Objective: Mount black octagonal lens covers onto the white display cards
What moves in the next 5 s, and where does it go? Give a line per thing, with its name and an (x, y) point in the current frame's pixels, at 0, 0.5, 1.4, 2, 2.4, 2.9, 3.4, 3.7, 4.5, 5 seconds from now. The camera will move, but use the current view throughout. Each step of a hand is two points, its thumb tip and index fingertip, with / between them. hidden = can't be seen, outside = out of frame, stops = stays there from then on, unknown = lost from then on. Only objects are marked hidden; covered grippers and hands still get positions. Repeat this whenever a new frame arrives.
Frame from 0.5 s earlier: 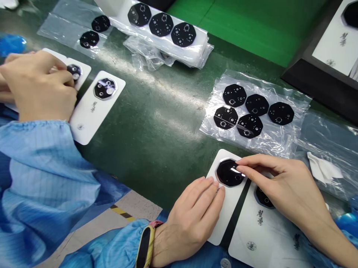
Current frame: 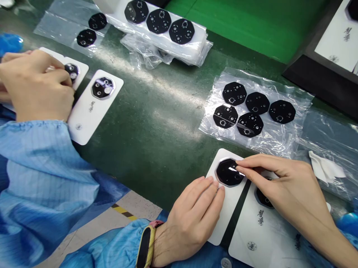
left hand: (216, 201)/(223, 190) (216, 200)/(222, 189) (216, 200)/(223, 190) (217, 199)/(223, 189) (216, 199)/(223, 189) (218, 194)/(219, 173) stops
right hand: (241, 163)/(234, 170) (240, 161)/(236, 169) (240, 162)/(234, 167) (241, 161)/(233, 167) (241, 158)/(231, 166) (243, 158)/(233, 170) (244, 162)/(237, 175) (242, 162)/(235, 175) (243, 158)/(239, 168) (242, 165)/(238, 177)

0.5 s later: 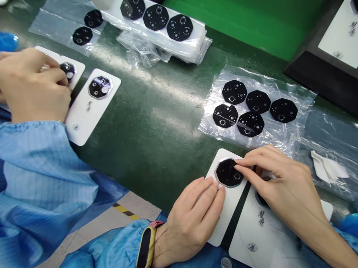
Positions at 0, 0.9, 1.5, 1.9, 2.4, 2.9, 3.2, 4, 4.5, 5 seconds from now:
left hand: (216, 201)/(223, 190) (216, 202)/(223, 191) (217, 200)/(223, 190) (216, 200)/(223, 190) (218, 195)/(219, 174) stops
right hand: (240, 161)/(236, 170) (240, 163)/(234, 168) (242, 162)/(233, 168) (241, 159)/(231, 167) (244, 159)/(233, 170) (245, 162)/(238, 176) (242, 163)/(235, 175) (244, 159)/(239, 168) (242, 166)/(238, 178) (247, 162)/(239, 168)

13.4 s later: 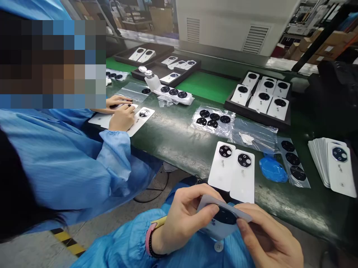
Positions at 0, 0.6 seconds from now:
black octagonal lens cover: (225, 215) (227, 224)
left hand: (227, 207)/(227, 212) (234, 222)/(243, 229)
right hand: (236, 214)/(227, 219) (243, 224)/(237, 231)

